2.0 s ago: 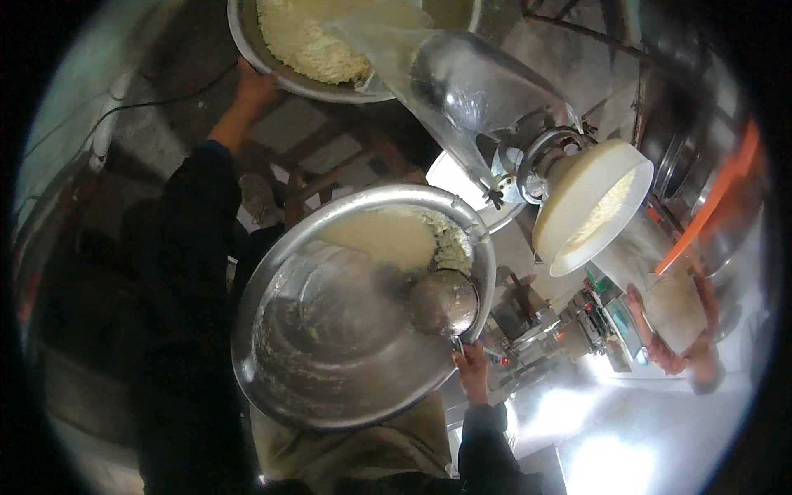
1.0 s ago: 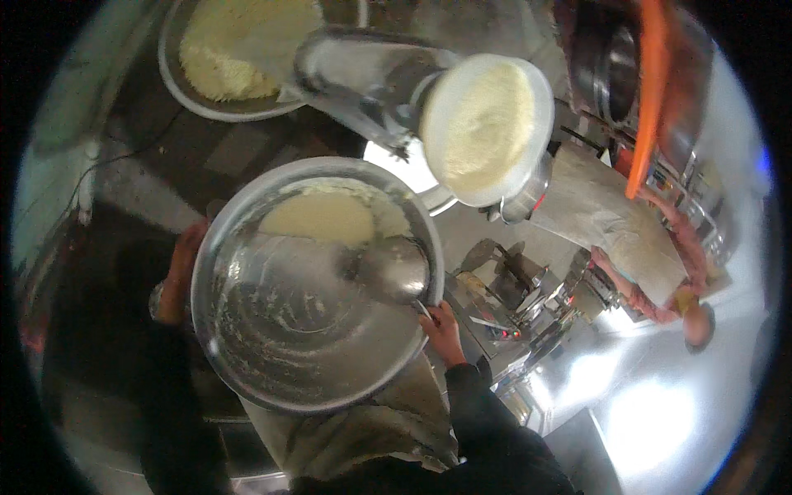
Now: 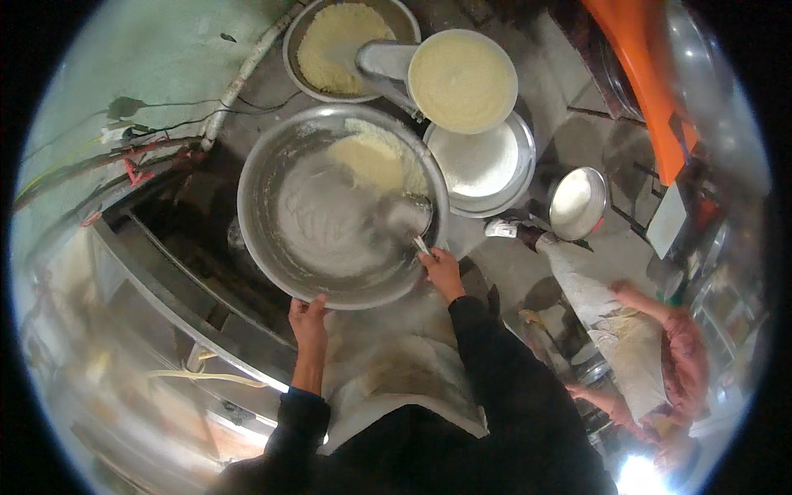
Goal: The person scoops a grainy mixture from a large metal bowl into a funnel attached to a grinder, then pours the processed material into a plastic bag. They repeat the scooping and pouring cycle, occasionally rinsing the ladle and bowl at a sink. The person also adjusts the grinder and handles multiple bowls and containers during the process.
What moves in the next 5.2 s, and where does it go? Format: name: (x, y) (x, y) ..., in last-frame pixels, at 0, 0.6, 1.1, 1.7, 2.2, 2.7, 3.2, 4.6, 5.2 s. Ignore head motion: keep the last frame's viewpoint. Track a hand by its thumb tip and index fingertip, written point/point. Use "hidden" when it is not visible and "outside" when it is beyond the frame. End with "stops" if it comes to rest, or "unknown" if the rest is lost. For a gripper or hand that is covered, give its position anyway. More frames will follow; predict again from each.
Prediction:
large steel bowl: (343, 207) (344, 189) (463, 91) (517, 66) (536, 70) (610, 90) (623, 98) (614, 120) (612, 119)
steel ladle: (405, 218) (419, 224) (475, 179) (497, 162) (493, 156) (479, 48) (480, 50) (489, 117) (488, 150)
left hand: (321, 299)/(312, 288) (271, 338)/(258, 314) (396, 168)/(369, 138) (528, 19)/(516, 14) (559, 18)/(547, 13) (574, 54)/(555, 62) (588, 93)/(579, 104) (573, 163)/(551, 207) (566, 171)/(539, 220)
right hand: (420, 256)/(425, 259) (455, 268)/(446, 272) (505, 235)/(486, 241) (514, 234)/(496, 232) (513, 231)/(507, 229) (498, 111)/(495, 114) (504, 114)/(502, 113) (527, 168)/(520, 170) (531, 195)/(517, 198)

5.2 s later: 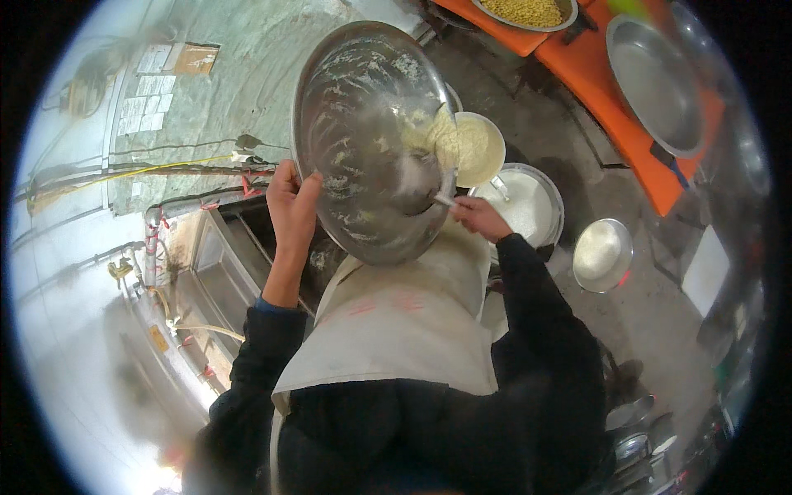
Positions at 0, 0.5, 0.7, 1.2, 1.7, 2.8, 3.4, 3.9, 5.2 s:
large steel bowl: (374, 142) (367, 145) (368, 146) (366, 149) (364, 147) (362, 148) (359, 149) (356, 150) (364, 159)
steel ladle: (415, 181) (388, 204) (427, 163) (420, 157) (394, 133) (445, 145) (451, 145) (452, 139) (396, 129)
left hand: (316, 174)/(302, 189) (314, 180)/(303, 193) (314, 181)/(306, 193) (308, 188)/(298, 201) (307, 186)/(300, 194) (304, 187)/(292, 200) (301, 186)/(285, 205) (300, 185)/(284, 205) (303, 190)/(291, 203)
right hand: (453, 208)/(450, 213) (440, 207)/(444, 222) (454, 188)/(460, 198) (444, 192)/(445, 199) (423, 177)/(423, 181) (467, 185)/(470, 183) (473, 187)/(475, 182) (468, 182)/(470, 178) (429, 164)/(435, 160)

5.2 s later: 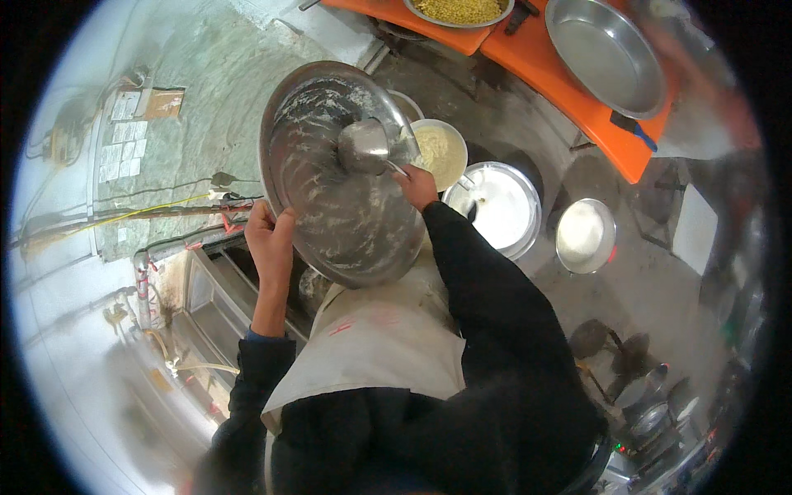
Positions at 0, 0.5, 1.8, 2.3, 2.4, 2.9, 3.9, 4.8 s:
large steel bowl: (343, 174) (339, 180) (333, 181) (327, 179) (326, 179) (332, 185) (332, 185) (320, 185)
steel ladle: (365, 147) (379, 172) (402, 176) (442, 163) (432, 154) (406, 140) (432, 136) (436, 136)
left hand: (288, 210)/(278, 224) (287, 216)/(280, 228) (278, 221)/(272, 233) (271, 225)/(269, 227) (272, 223)/(267, 236) (274, 225)/(271, 232) (260, 229)/(257, 227) (255, 233)/(250, 243)
right hand: (400, 176)/(406, 172) (410, 197)/(415, 193) (435, 204)/(436, 199) (460, 197)/(459, 196) (452, 190)/(451, 190) (428, 172)/(430, 170) (446, 172)/(441, 176) (451, 172)/(448, 178)

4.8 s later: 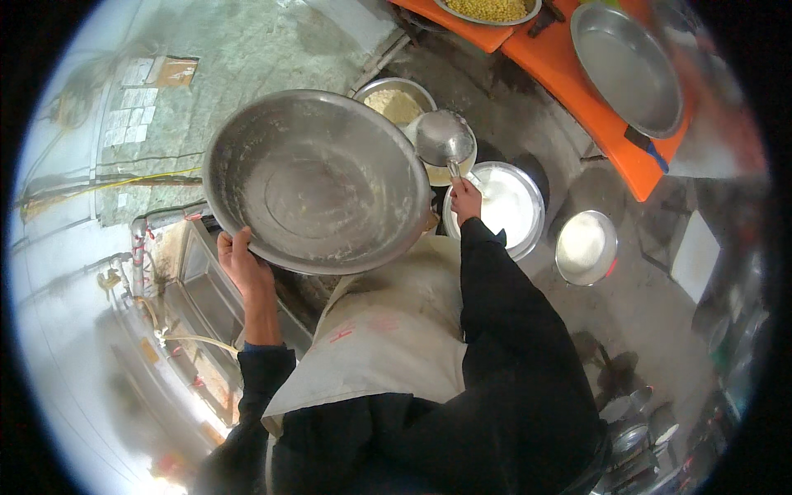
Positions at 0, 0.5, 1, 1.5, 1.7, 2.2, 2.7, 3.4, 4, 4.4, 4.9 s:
large steel bowl: (317, 182) (321, 203) (321, 254) (318, 384) (327, 419) (354, 404) (352, 406) (333, 398) stops
steel ladle: (443, 140) (373, 178) (353, 220) (307, 349) (293, 391) (315, 387) (250, 355) (238, 357) (247, 351) stops
white plastic tap: hidden hidden hidden (186, 395) (186, 395) (186, 395) (186, 395) (198, 383) (201, 383) stops
left hand: (245, 229)/(239, 239) (257, 262)/(252, 270) (282, 349)/(279, 355) (328, 473)/(324, 474) (360, 492)/(354, 493) (415, 451)/(412, 456) (345, 460)/(343, 470) (210, 371)/(211, 377) (206, 362)/(217, 377) stops
right hand: (455, 178)/(451, 184) (410, 206)/(413, 198) (395, 215)/(395, 207) (325, 322)/(322, 315) (291, 356)/(288, 350) (301, 361)/(298, 353) (261, 316)/(264, 308) (252, 340)/(258, 337) (263, 336)/(267, 334) stops

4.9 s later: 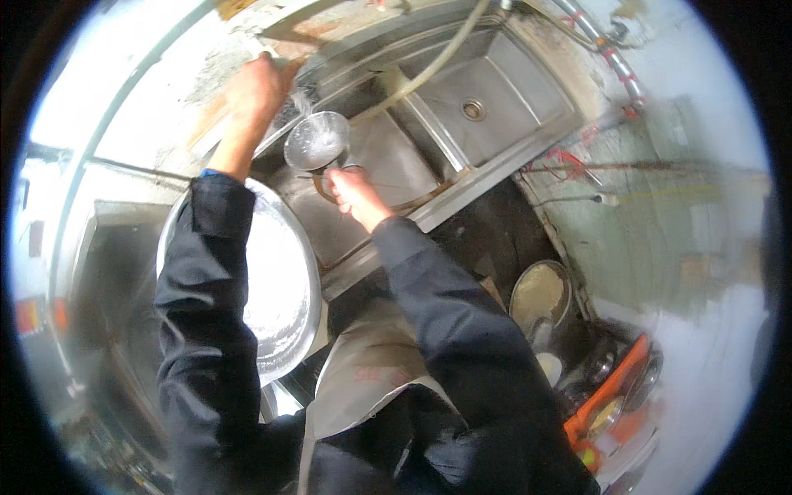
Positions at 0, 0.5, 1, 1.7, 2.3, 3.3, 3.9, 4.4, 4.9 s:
steel ladle: (318, 145) (359, 147) (555, 280) (577, 412) (571, 430) (569, 411) (563, 392) (564, 391) (569, 393)
small wooden stool: (492, 319) (492, 319) (492, 319) (492, 319) (488, 323) (495, 296) hidden hidden hidden
left hand: (298, 64)/(265, 70) (257, 65)/(254, 61) (383, 95)/(379, 81) (534, 290)/(535, 281) (485, 297)/(479, 292) (499, 287)/(495, 288) (568, 351)/(568, 345) (565, 359)/(564, 356) (579, 362)/(578, 360)
right hand: (327, 173)/(331, 185) (354, 186)/(361, 202) (536, 332)/(527, 331) (553, 418)/(549, 417) (548, 443)/(545, 438) (546, 418)/(542, 415) (548, 391)/(546, 387) (551, 392)/(549, 387) (555, 396)/(552, 393)

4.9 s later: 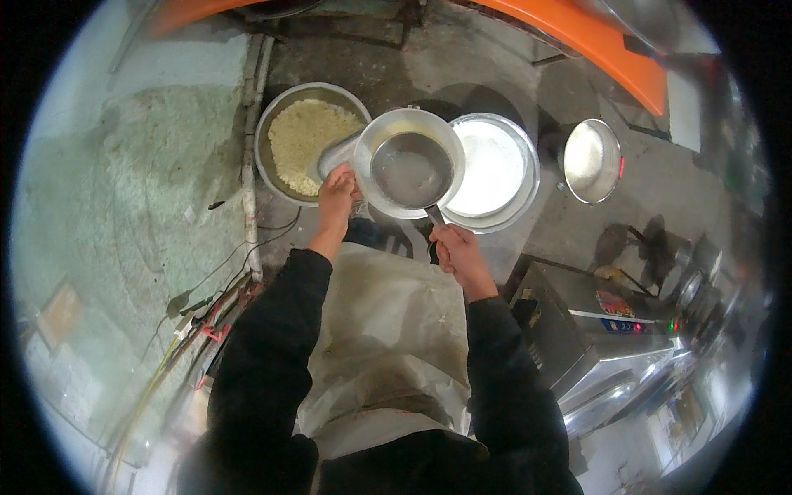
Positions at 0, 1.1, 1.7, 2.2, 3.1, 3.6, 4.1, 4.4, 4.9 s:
steel ladle: (412, 172) (414, 170) (422, 167) (438, 170) (415, 189) (411, 203) (421, 197) (431, 212) (421, 181)
left hand: (351, 176)/(349, 164) (340, 162)/(339, 156) (356, 181)/(356, 173) (371, 177)/(365, 157) (373, 165)/(379, 151) (376, 173)/(380, 158) (375, 169)/(378, 157) (374, 166)/(379, 155) (368, 157)/(380, 154)
right hand: (437, 228)/(436, 241) (448, 219)/(459, 229) (459, 222)/(466, 229) (476, 238)/(481, 251) (446, 259)/(442, 269) (434, 272)/(426, 284) (447, 263)/(437, 276) (457, 282)/(455, 292) (450, 250)/(462, 257)

